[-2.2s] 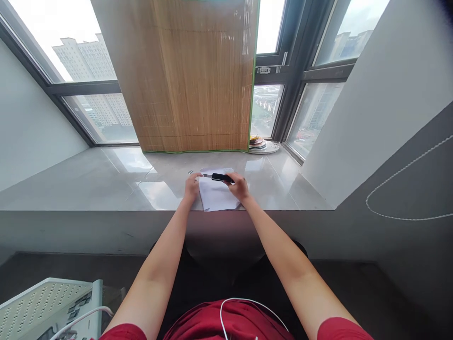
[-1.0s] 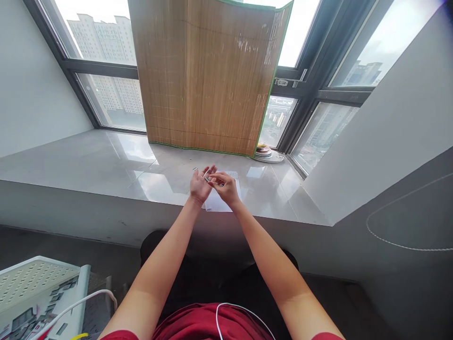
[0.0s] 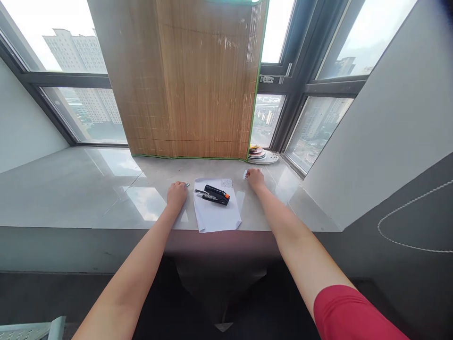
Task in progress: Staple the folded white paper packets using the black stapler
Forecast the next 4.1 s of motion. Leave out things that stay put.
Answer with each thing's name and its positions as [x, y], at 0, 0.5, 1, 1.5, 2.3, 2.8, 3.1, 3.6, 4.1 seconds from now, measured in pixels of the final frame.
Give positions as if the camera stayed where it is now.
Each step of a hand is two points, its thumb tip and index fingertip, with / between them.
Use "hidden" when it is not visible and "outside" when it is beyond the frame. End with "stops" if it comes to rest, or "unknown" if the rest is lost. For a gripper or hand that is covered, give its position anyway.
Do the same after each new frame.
silver staple strip: [188, 185] hidden hidden hidden hidden [195, 196] [197, 196] hidden hidden
left hand: [184, 187]/[187, 187] [183, 192]/[189, 187] [181, 194]/[183, 189] [181, 194]/[184, 193] [190, 190]/[196, 187] [198, 197]/[201, 195] [199, 197]/[202, 195] [200, 197]/[203, 195] [197, 197]/[199, 195]
right hand: [248, 176]/[245, 177] [252, 181]/[254, 183] [245, 189]/[247, 190] [244, 189]/[248, 191] [214, 197]/[213, 190] stops

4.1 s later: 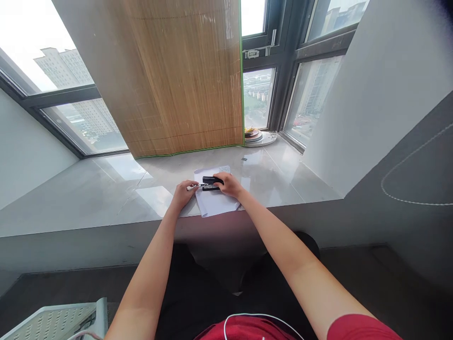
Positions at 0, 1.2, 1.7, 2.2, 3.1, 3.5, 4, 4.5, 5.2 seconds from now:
black stapler: [212, 183] [222, 173] [246, 173] [243, 174] [246, 173] [245, 174] stops
left hand: [198, 187]/[200, 185] [202, 190]/[204, 184] [199, 192]/[204, 186] [219, 176]/[221, 171] [210, 167]/[212, 169] [217, 169]/[220, 170] [230, 187]/[235, 179] stops
right hand: [216, 184]/[211, 180] [226, 176]/[222, 169] [248, 174]/[242, 167] [246, 175]/[240, 168] [243, 170]/[238, 165] [238, 171]/[233, 164] stops

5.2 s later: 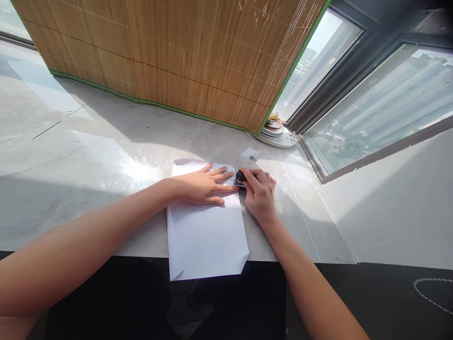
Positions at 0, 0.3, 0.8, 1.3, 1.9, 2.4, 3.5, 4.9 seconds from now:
black stapler: [242, 179] [251, 177] [217, 178] [201, 188] [193, 185] [245, 188] [215, 181] [166, 178]
folded white paper packet: [206, 219] [206, 219] [206, 219] [206, 219] [201, 217] [251, 215] [217, 203] [175, 202]
silver staple strip: [253, 159] [253, 159] [253, 159] [253, 159] [253, 159] [253, 159] [222, 148] [168, 142]
left hand: [224, 205]/[235, 190] [224, 203]/[236, 191] [156, 105]/[151, 133] [150, 108]/[142, 132] [146, 111]/[139, 133] [146, 111]/[139, 134] [107, 99]/[115, 130] [102, 99]/[107, 129]
right hand: [248, 182]/[238, 167] [258, 179]/[255, 163] [221, 184]/[222, 175] [257, 170]/[255, 186] [194, 201]/[188, 180] [263, 188]/[259, 180] [219, 161]/[220, 151] [170, 187]/[167, 180]

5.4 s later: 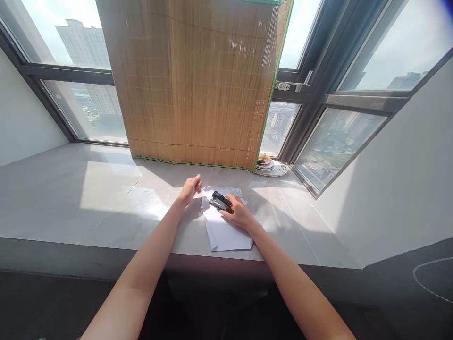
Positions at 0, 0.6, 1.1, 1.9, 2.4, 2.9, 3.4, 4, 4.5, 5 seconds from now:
black stapler: [222, 203] [228, 205] [228, 205] [213, 202] [215, 201] [219, 203] [228, 210] stops
silver staple strip: hidden hidden hidden hidden [191, 206] [196, 206] [193, 206] [250, 182] [254, 186] [257, 187]
silver staple strip: [195, 184] [195, 184] [195, 184] [195, 184] [195, 184] [195, 184] [195, 184] [195, 184] [200, 187] [206, 190]
left hand: [200, 176]/[195, 187] [218, 213]/[217, 206] [219, 218]/[214, 202] [179, 193]/[190, 188] [185, 198]/[187, 193] [182, 192]/[197, 189] [179, 192]/[193, 188] [185, 197]/[185, 195] [195, 187]/[198, 188] [202, 179]/[203, 185]
right hand: [224, 210]/[223, 202] [235, 203]/[232, 199] [244, 200]/[251, 210] [218, 207]/[211, 203] [223, 208]/[215, 203] [211, 203]/[210, 200] [198, 206]/[192, 210] [251, 183]/[249, 184] [256, 187]/[254, 187] [225, 213]/[221, 201]

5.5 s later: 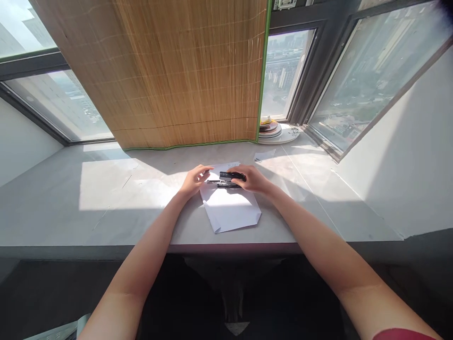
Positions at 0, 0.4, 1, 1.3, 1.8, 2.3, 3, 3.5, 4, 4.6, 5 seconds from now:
black stapler: [231, 179] [231, 180] [231, 180] [232, 179] [226, 182] [247, 163] [255, 168] [254, 171] [252, 171] stops
left hand: [212, 174]/[214, 171] [218, 182]/[216, 179] [220, 184]/[219, 181] [211, 187]/[211, 182] [218, 184]/[217, 179] [214, 168]/[217, 168] [209, 168]/[215, 169] [227, 175]/[230, 170] [238, 194]/[244, 183] [237, 193]/[245, 185] [237, 194]/[243, 181]
right hand: [233, 179]/[227, 175] [234, 179]/[226, 175] [233, 179]/[226, 175] [235, 177]/[227, 174] [227, 179]/[220, 175] [250, 161]/[242, 156] [257, 166]/[248, 163] [250, 170]/[242, 166] [247, 170]/[238, 165] [246, 171]/[236, 167] [246, 172]/[236, 168]

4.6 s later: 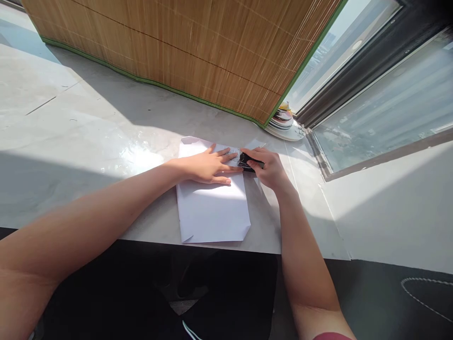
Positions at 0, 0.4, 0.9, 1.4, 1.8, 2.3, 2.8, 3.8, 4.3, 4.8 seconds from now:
black stapler: [250, 162] [249, 163] [247, 163] [242, 162] [254, 157] [235, 152] [214, 173] [239, 178] [256, 182] [256, 182]
folded white paper packet: [212, 191] [212, 191] [212, 191] [212, 191] [212, 191] [212, 191] [212, 191] [235, 196] [249, 198] [249, 198]
left hand: [231, 184]/[241, 176] [229, 184]/[239, 170] [230, 185]/[241, 174] [228, 185]/[240, 172] [229, 184]/[240, 170] [192, 99]/[199, 128] [165, 87]/[161, 115] [159, 90]/[154, 116] [160, 87]/[157, 114] [165, 88]/[156, 115]
right hand: [249, 160]/[237, 150] [248, 161]/[237, 151] [246, 161]/[235, 152] [244, 162]/[234, 159] [255, 163]/[254, 149] [236, 157]/[236, 149] [257, 147]/[264, 163] [243, 189]/[238, 175] [296, 171]/[296, 184] [290, 169]/[291, 181]

